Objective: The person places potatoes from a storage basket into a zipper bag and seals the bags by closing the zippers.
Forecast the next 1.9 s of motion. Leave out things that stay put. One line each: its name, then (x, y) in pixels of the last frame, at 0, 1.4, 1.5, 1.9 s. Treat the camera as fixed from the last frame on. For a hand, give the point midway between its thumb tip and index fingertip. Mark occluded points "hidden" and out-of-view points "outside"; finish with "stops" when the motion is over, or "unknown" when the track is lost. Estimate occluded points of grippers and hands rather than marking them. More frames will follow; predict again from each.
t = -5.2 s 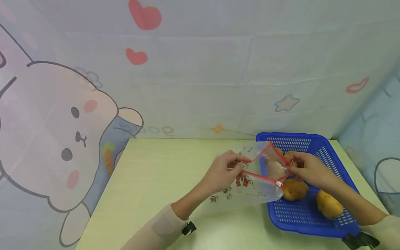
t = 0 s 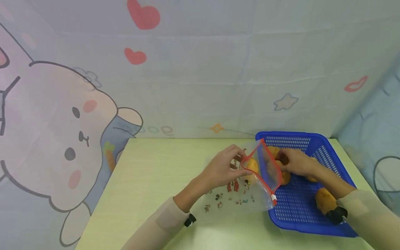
smooth tan potato: (279, 173) (263, 165) (263, 167) (261, 168)
right hand: (270, 162) (259, 158) (258, 160) (256, 162)

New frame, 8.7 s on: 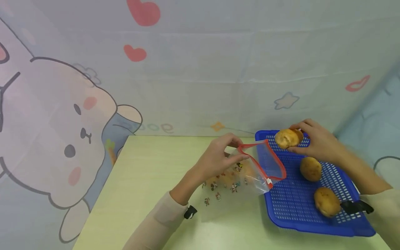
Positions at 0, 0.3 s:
yellow potato with pale scuffed patch: (289, 138) (278, 142)

